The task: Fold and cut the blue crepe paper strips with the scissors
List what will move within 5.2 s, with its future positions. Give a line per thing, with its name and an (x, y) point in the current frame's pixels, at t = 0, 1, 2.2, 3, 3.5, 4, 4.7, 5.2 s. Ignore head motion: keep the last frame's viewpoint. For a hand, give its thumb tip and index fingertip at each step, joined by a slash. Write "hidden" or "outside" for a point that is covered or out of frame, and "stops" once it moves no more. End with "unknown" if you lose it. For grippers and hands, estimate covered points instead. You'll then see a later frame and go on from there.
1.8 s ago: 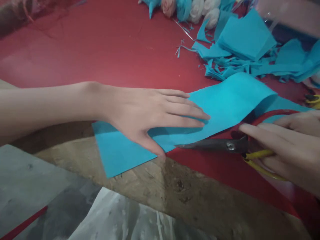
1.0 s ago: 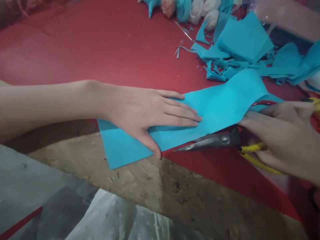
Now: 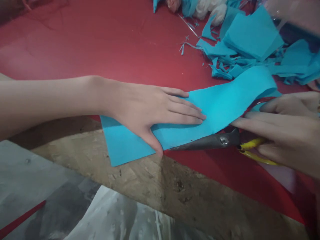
scissors with red and yellow handles: (234, 140) hidden (224, 139) (220, 142) (220, 141) (222, 145) (235, 147) (251, 144)
blue crepe paper strip: (214, 109) (214, 107) (208, 105) (205, 106) (204, 106) (209, 107) (211, 106) (221, 103)
left hand: (166, 147)/(202, 126) (169, 149)/(203, 129) (153, 157)/(195, 128) (153, 153)/(194, 129) (156, 147)/(194, 129) (153, 149)/(194, 133) (158, 151)/(187, 132) (162, 140)/(190, 125)

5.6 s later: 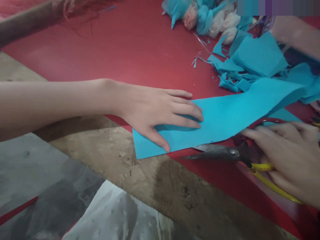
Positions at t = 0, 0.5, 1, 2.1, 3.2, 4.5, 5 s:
scissors with red and yellow handles: (243, 154) (229, 147) (224, 145) (221, 147) (223, 150) hidden hidden
blue crepe paper strip: (230, 116) (223, 112) (218, 110) (219, 110) (218, 112) (224, 114) (228, 114)
left hand: (170, 148)/(199, 134) (171, 149)/(199, 133) (173, 149)/(198, 136) (172, 150)/(198, 133) (168, 161)/(199, 132) (163, 166)/(199, 132) (165, 160)/(196, 134)
right hand: (257, 153)/(237, 137) (248, 148)/(224, 133) (249, 147)/(219, 131) (241, 147)/(215, 131) (242, 146)/(217, 135) unknown

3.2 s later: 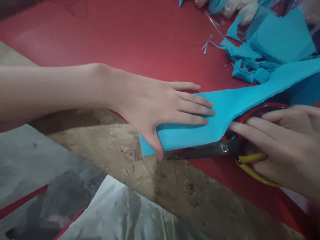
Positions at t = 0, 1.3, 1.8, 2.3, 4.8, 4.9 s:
scissors with red and yellow handles: (234, 147) hidden hidden (245, 147) hidden (237, 146)
blue crepe paper strip: (234, 103) (241, 106) (246, 106) (246, 106) (239, 103) (240, 102)
left hand: (174, 158)/(208, 127) (168, 162)/(207, 127) (170, 156)/(204, 129) (172, 153)/(207, 126) (173, 159)/(203, 133) (170, 158)/(203, 132)

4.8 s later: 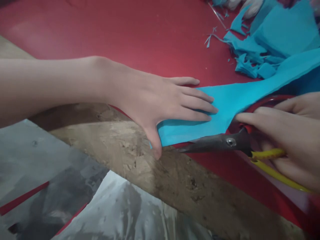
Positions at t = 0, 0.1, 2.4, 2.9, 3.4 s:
scissors with red and yellow handles: hidden (240, 141) (246, 145) hidden hidden
blue crepe paper strip: (245, 96) (246, 95) (258, 89) (255, 89) (263, 87)
left hand: (176, 154)/(205, 128) (173, 153)/(206, 127) (177, 144)/(209, 136) (177, 146)/(207, 134) (174, 147)/(211, 132)

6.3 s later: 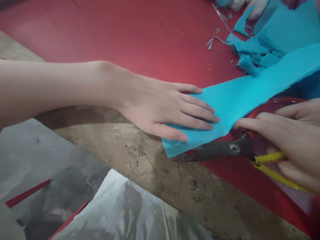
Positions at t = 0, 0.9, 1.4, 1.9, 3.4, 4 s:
scissors with red and yellow handles: hidden (238, 149) (235, 147) (235, 146) (237, 148) (253, 165)
blue crepe paper strip: (258, 91) (256, 89) (256, 88) (256, 88) (256, 89) (271, 89)
left hand: (188, 140)/(216, 133) (186, 137)/(215, 137) (178, 152)/(217, 130) (177, 156)/(215, 129) (183, 146)/(215, 133) (179, 144)/(214, 141)

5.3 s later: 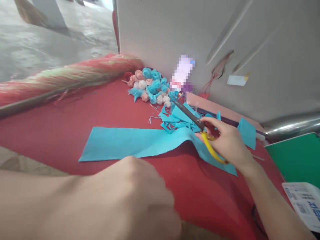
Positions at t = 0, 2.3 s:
scissors with red and yellow handles: (202, 128) (171, 118)
blue crepe paper strip: (158, 142) (150, 143)
right hand: (197, 133)/(196, 124) (198, 168)/(194, 165)

